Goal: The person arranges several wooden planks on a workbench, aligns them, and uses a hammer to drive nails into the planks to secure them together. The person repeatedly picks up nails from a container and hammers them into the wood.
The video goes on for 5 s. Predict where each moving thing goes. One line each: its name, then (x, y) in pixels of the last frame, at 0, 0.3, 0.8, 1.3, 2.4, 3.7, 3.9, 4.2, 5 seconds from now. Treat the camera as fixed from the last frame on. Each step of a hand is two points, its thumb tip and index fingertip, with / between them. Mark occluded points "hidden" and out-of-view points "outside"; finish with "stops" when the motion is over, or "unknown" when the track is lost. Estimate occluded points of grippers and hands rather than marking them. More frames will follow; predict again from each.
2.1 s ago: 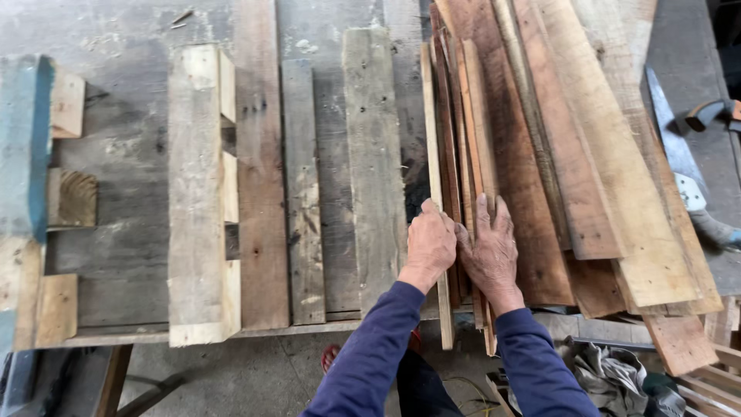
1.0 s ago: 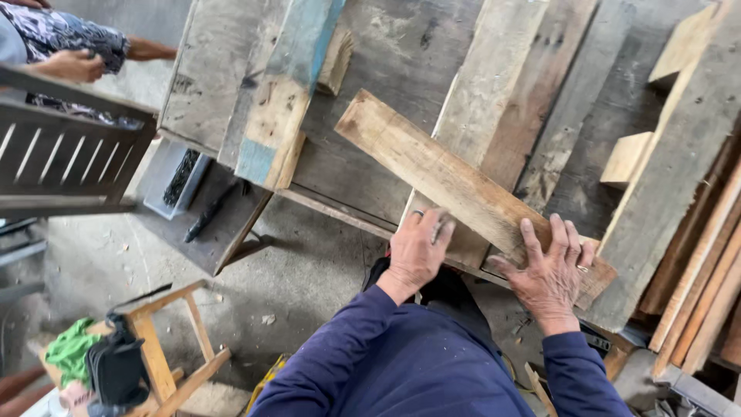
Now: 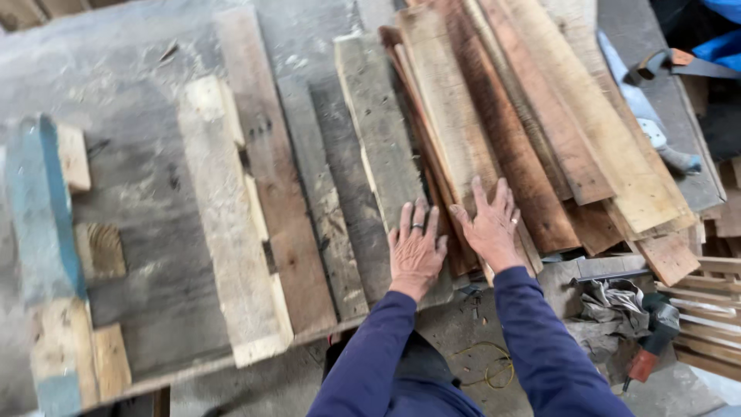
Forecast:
short tan-brown plank: (460, 130) (441, 123) stops
long pinkish plank: (542, 81) (542, 81) (527, 23) (485, 69) (400, 140) (230, 323) (260, 303) (267, 288) (219, 306)
pale yellow knotty plank: (591, 104) (591, 104) (567, 57) (522, 77) (417, 137) (151, 323) (152, 316) (150, 286) (131, 294)
left hand: (445, 238)/(433, 204) (451, 202)/(442, 169) (453, 199)/(443, 167) (453, 202)/(443, 173) (401, 174)/(382, 161) (177, 353)/(140, 333) (200, 335)/(157, 277) (188, 309)/(150, 259) (93, 327)/(98, 316)
right hand: (455, 210)/(478, 180) (514, 158)/(536, 138) (567, 133)/(580, 143) (538, 165)/(570, 161) (521, 262)/(523, 240) (322, 304)/(320, 252) (294, 301)/(282, 247) (278, 273)/(270, 227) (152, 265)/(158, 250)

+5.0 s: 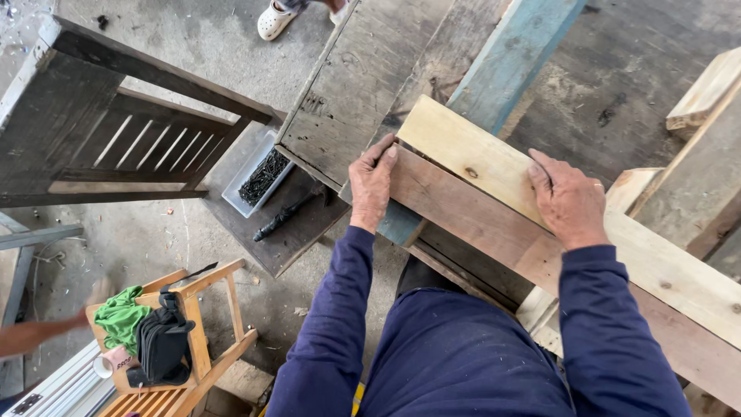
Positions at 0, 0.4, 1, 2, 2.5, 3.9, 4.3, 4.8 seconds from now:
long pinkish plank: (544, 264) (532, 258) (598, 283) (591, 252) (543, 239) (537, 280) stops
pale yellow knotty plank: (591, 232) (560, 206) (644, 230) (730, 239) outside (693, 243) stops
left hand: (393, 148)/(391, 135) (397, 148)/(396, 136) (416, 165)/(398, 129) (739, 269)/outside (726, 267)/outside (503, 250)/(500, 253) (500, 253)/(498, 261) (495, 264)/(495, 271)
right hand: (535, 169)/(539, 153) (525, 169)/(531, 161) (525, 187)/(532, 164) (684, 299)/(641, 297) (655, 318)/(618, 310) (667, 380)/(637, 362) (667, 383)/(634, 360) (657, 371)/(622, 351)

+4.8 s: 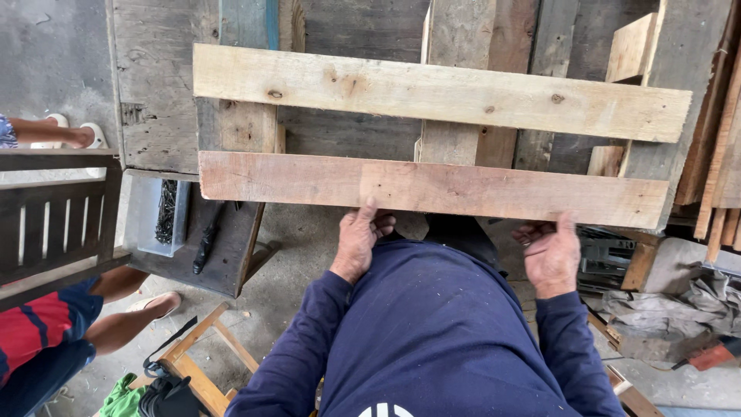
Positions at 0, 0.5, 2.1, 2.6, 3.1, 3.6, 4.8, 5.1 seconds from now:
long pinkish plank: (431, 188) (446, 192) outside stops
long weathered tan plank: hidden hidden outside outside outside outside (437, 136) (453, 132)
left hand: (369, 199)/(380, 204) (282, 204)/(264, 204) (518, 69)/(517, 29) (719, 66)/outside outside outside (353, 148)/(361, 160) (239, 116)/(209, 125)
right hand: (575, 210)/(544, 208) (495, 215)/(483, 218) (567, 44)/(540, 41) outside outside (636, 96)/(685, 28) (522, 174)/(525, 132) (633, 151)/(678, 131)

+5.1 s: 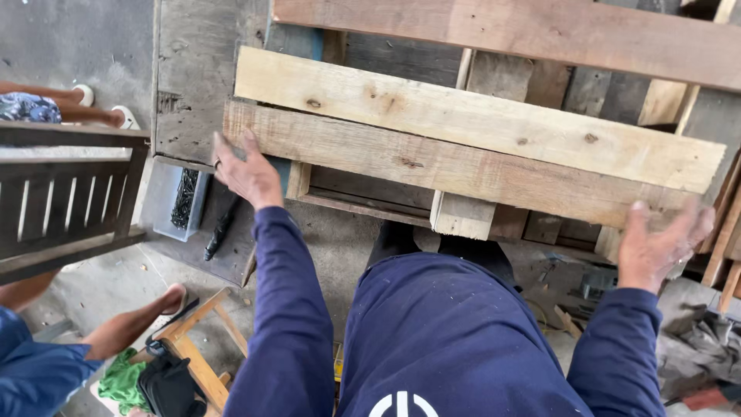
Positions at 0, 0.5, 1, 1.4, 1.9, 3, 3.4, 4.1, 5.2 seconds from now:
pale yellow knotty plank: (477, 119) (477, 119) (477, 119) (457, 142) (466, 138) (463, 99) stops
long weathered tan plank: (463, 171) (456, 178) (484, 188) (440, 192) (429, 177) (430, 226) (447, 175) (558, 203) (538, 162)
left hand: (246, 127)/(213, 131) (254, 117)/(248, 110) (248, 122)/(220, 118) (250, 126)/(248, 114) (245, 128)/(212, 116) (304, 219)/(332, 190) (331, 182)/(332, 170) (598, 281)/(561, 176) (547, 133)/(521, 103)
right hand: (640, 215)/(687, 202) (685, 212)/(709, 205) (622, 220)/(654, 200) (377, 142)/(384, 108) (400, 132)/(400, 105) (476, 261)/(477, 247) (498, 223)/(506, 182) (524, 264)/(532, 227) (522, 259)/(520, 234)

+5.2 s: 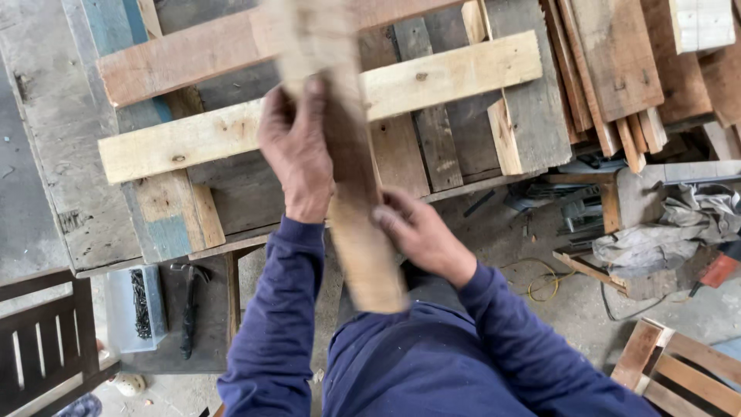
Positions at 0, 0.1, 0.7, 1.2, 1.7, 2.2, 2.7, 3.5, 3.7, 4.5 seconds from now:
long weathered tan plank: (338, 116) (294, 113) (350, 175) (351, 183) (347, 183) (352, 184) (347, 200) (312, 221) (327, 203) (355, 177)
left hand: (314, 87)/(301, 75) (272, 116)/(251, 106) (353, 211)/(325, 195) (350, 216)/(340, 162) (352, 210)/(341, 160) (347, 212)/(341, 167) (256, 243)/(237, 246) (215, 248)/(204, 250) (230, 257)/(234, 248) (312, 198)/(316, 204)
right hand: (380, 209)/(379, 189) (389, 207)/(394, 172) (411, 139)/(420, 135) (419, 145)/(430, 144) (418, 144)/(430, 143) (421, 147)/(431, 147) (363, 213)/(359, 201) (256, 254)/(217, 225) (252, 274)/(227, 262) (431, 192)/(431, 173)

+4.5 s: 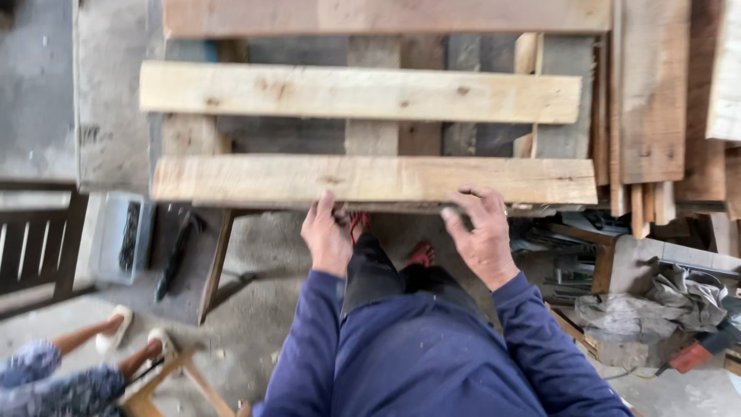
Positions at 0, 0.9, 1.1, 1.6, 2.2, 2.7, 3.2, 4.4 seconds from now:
long weathered tan plank: (373, 181) (377, 102) (377, 102) outside outside stops
whitish plank: (727, 75) (727, 75) (727, 75) (727, 75) (727, 75) (727, 75) outside outside
left hand: (325, 191)/(327, 198) (500, 147)/(481, 79) (487, 166)/(496, 81) (526, 33)/outside (647, 58)/(652, 14) outside outside outside
right hand: (448, 215)/(453, 197) (476, 136)/(472, 110) (604, 85)/(603, 71) (670, 60)/(694, 46) (664, 74)/(684, 57) outside outside outside

